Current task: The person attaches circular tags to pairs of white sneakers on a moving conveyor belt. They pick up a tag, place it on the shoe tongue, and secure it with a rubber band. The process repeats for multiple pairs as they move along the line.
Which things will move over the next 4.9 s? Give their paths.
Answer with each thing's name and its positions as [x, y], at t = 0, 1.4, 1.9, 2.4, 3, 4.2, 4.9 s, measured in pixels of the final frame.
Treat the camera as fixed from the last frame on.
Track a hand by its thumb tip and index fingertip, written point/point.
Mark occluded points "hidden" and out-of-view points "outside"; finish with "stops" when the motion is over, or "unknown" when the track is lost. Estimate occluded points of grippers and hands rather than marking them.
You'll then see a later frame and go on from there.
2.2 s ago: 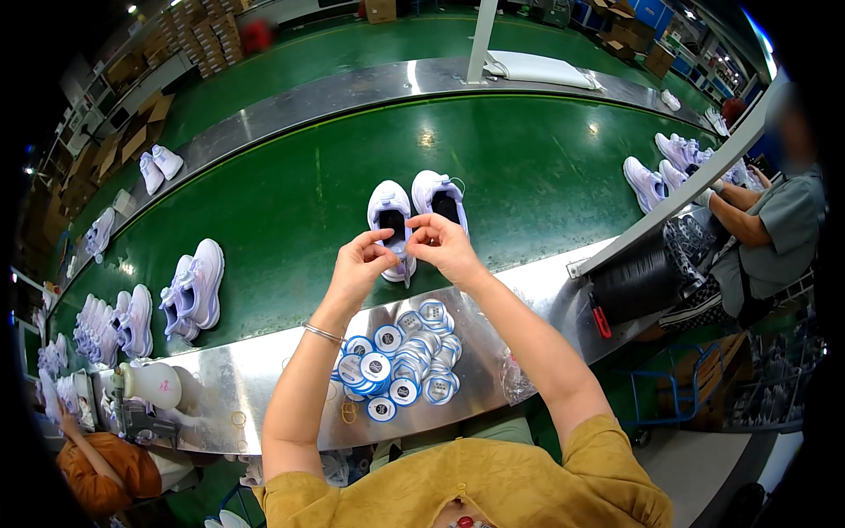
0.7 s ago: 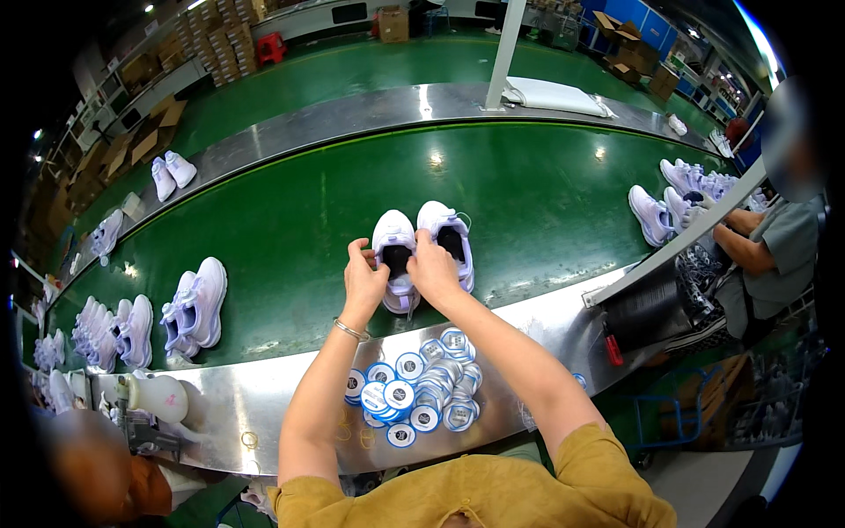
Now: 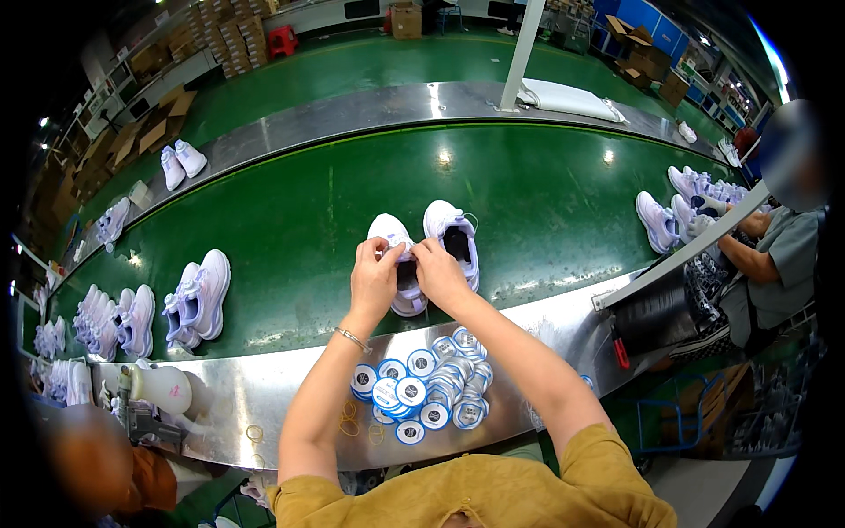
white and lavender sneaker: [397, 263] [389, 256] [385, 258] [381, 260] [375, 260] [366, 264] [364, 261]
left hand: [390, 265]/[400, 247] [392, 250]/[391, 240] [395, 255]/[387, 242] [381, 252]/[372, 248] [369, 277]/[359, 255] [345, 271]/[341, 258] [366, 255]/[356, 248]
right hand: [422, 261]/[416, 250] [391, 275]/[388, 269] [389, 281]/[384, 272] [385, 283]/[379, 274] [380, 280]/[376, 268] [372, 278]/[368, 267] [367, 279]/[363, 274]

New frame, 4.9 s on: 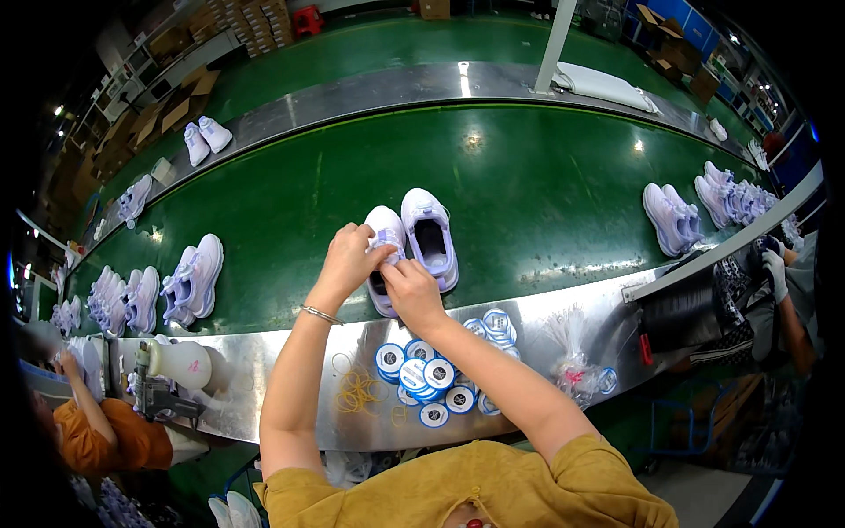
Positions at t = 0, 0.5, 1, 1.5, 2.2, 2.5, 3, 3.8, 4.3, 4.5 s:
white and lavender sneaker: [385, 257] [378, 257] [353, 260] [312, 271] [274, 276] [275, 275] [256, 276] [244, 277] [244, 276] [268, 261]
white and lavender sneaker: [429, 239] [429, 239] [429, 239] [429, 239] [429, 239] [429, 239] [429, 239] [429, 239] [389, 235] [402, 237]
left hand: [388, 251]/[377, 241] [381, 252]/[372, 245] [353, 251]/[348, 242] [361, 274]/[361, 263] [350, 283]/[350, 269] unknown
right hand: [389, 278]/[384, 271] [384, 280]/[379, 272] [374, 278]/[368, 268] [351, 247]/[362, 234] [349, 244]/[359, 245] [356, 249]/[348, 240] [343, 258]/[341, 242] [331, 255]/[339, 246] [376, 279]/[380, 259] [407, 270]/[407, 262]

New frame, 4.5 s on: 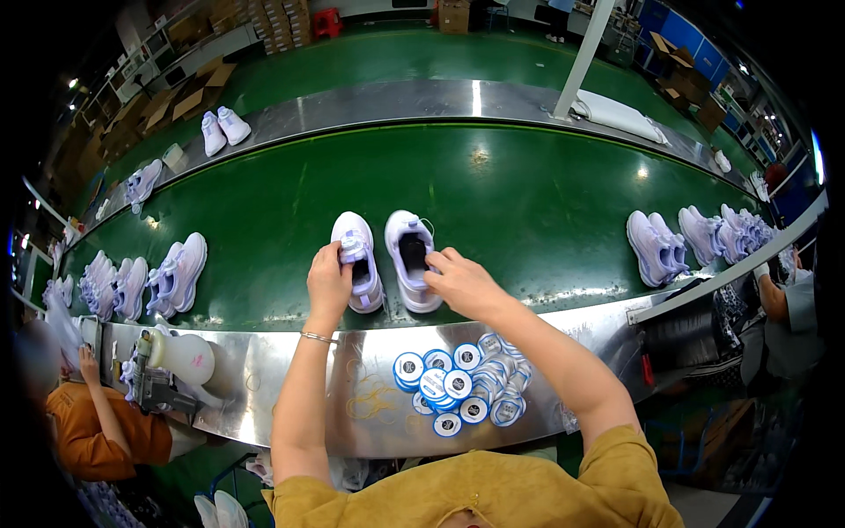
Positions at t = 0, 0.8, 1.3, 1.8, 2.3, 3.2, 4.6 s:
white and lavender sneaker: [357, 261] [295, 266] stops
white and lavender sneaker: [413, 260] [423, 262] [421, 261] [412, 260] [406, 262] [395, 263] [387, 264]
left hand: [350, 265]/[340, 244] [409, 268]/[407, 251] [419, 265]/[418, 253] [400, 256]/[403, 244] [413, 248]/[410, 241] [404, 244]/[391, 242] [385, 248]/[378, 240]
right hand: [434, 290]/[434, 282] [454, 254]/[445, 240] [447, 258]/[439, 246] [423, 265]/[421, 257] [417, 271]/[416, 269] [404, 271]/[403, 267] [387, 276]/[387, 270]

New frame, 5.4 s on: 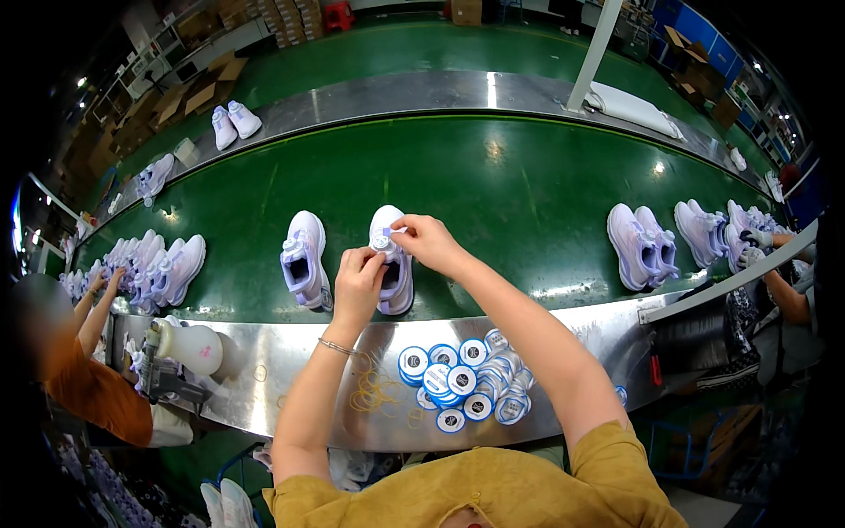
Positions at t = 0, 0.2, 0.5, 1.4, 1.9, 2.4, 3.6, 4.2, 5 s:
white and lavender sneaker: [391, 259] [387, 261] [386, 260] [374, 261] [373, 258] [359, 258] [319, 266] stops
thin clear plastic tag fastener: hidden hidden hidden hidden hidden hidden [663, 313] [617, 375] [534, 324]
left hand: [382, 266]/[381, 257] [379, 267]/[378, 260] [377, 270]/[375, 263] [367, 270]/[363, 264] [367, 240]/[351, 241] [342, 237]/[332, 233] [591, 398]/[599, 373] [575, 405]/[584, 381] [486, 425]/[492, 417]
right hand: [392, 235]/[394, 231] [367, 250]/[384, 237] [369, 249]/[375, 239] [368, 255]/[362, 242] [514, 239]/[508, 226] [636, 361]/[632, 355] [683, 314]/[678, 310] [617, 388]/[619, 374] [534, 334]/[535, 323]

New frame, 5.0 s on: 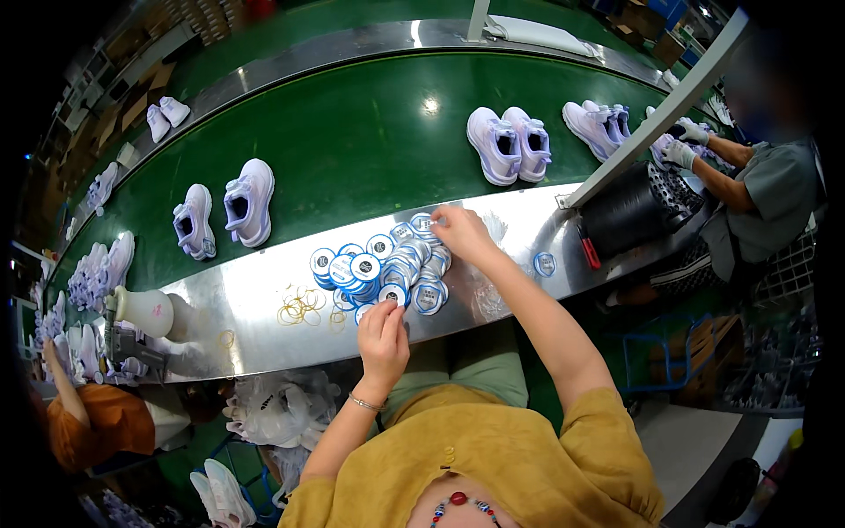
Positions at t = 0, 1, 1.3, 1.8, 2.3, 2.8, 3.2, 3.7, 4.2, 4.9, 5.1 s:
round blue-rimmed tag: hidden [436, 279] [431, 275] [477, 244] [441, 286] [423, 286] [422, 288] [430, 305] [420, 306] stops
round blue-rimmed tag: hidden hidden hidden [440, 245] [436, 284] [418, 285] [416, 288] [427, 305] hidden hidden hidden
round tag with black center: hidden hidden hidden hidden hidden hidden hidden hidden hidden [357, 273] [375, 282]
thin clear plastic tag fastener: [433, 220] [442, 255] [445, 275] [490, 248] [452, 277] [436, 289] [434, 288] [428, 298] [417, 296] [423, 290] [406, 287]
left hand: [399, 320]/[401, 308] [439, 282]/[438, 280] [434, 281]/[435, 286] [445, 249]/[437, 239] [445, 283]/[449, 273] [423, 282]/[428, 280] [419, 286]/[425, 285] [421, 310]/[424, 304] [366, 272]/[352, 256] [355, 267]/[352, 267] [366, 274]/[365, 273]
right hand: [434, 229]/[435, 220] [446, 258]/[446, 260] [446, 276]/[445, 275] [491, 248]/[493, 250] [455, 278]/[456, 279] [445, 286]/[450, 288] [442, 284]/[446, 283] [436, 309]/[434, 298] [416, 301]/[419, 304] [422, 293]/[427, 295] [407, 290]/[414, 292]

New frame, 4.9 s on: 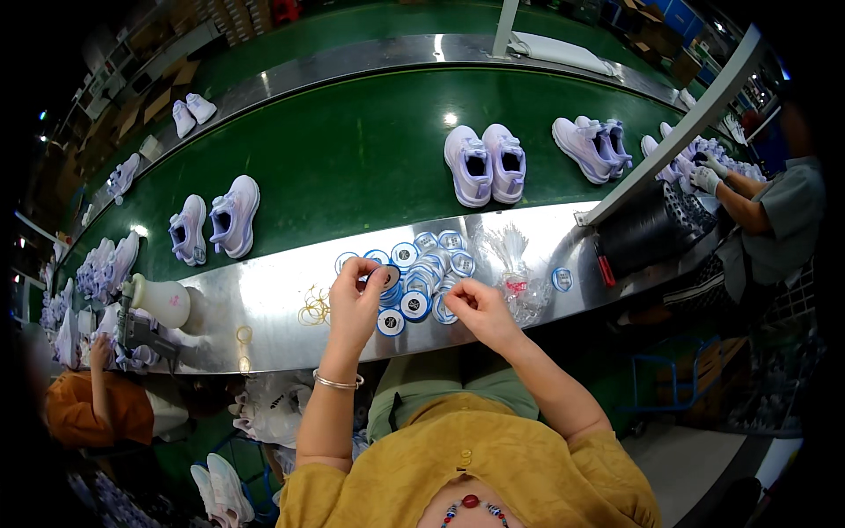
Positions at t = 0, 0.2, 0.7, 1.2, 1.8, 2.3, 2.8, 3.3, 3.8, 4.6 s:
white and lavender sneaker: [467, 166] [467, 166] [467, 166] [467, 166] [467, 166] [467, 166] [437, 156] [428, 151] [412, 148] [391, 151]
round blue-rimmed tag: [445, 308] [442, 307] [420, 307] [422, 310] [445, 309] [442, 304] [434, 274] [426, 246] [419, 222] [405, 225]
round tag with black center: [384, 277] [401, 286] [414, 290] [421, 305] hidden hidden hidden hidden hidden hidden
thin clear plastic tag fastener: [446, 297] [432, 292] [426, 292] [425, 296] [446, 286] [449, 255] [463, 203] [432, 206] [426, 183] [407, 185]
left hand: [383, 270]/[379, 271] [394, 278]/[392, 277] [406, 285]/[403, 284] [420, 299]/[422, 291] [442, 286]/[439, 291] [445, 250]/[442, 259] [432, 198]/[432, 200] [421, 197]/[422, 202] [422, 187]/[422, 189] [398, 185]/[397, 187]
right hand: [446, 300]/[450, 302] [433, 295]/[439, 298] [427, 290]/[435, 296] [434, 301]/[436, 298] [454, 295]/[452, 291] [455, 265]/[453, 262] [470, 205]/[471, 207] [441, 205]/[442, 202] [431, 179]/[427, 177] [412, 184]/[412, 186]

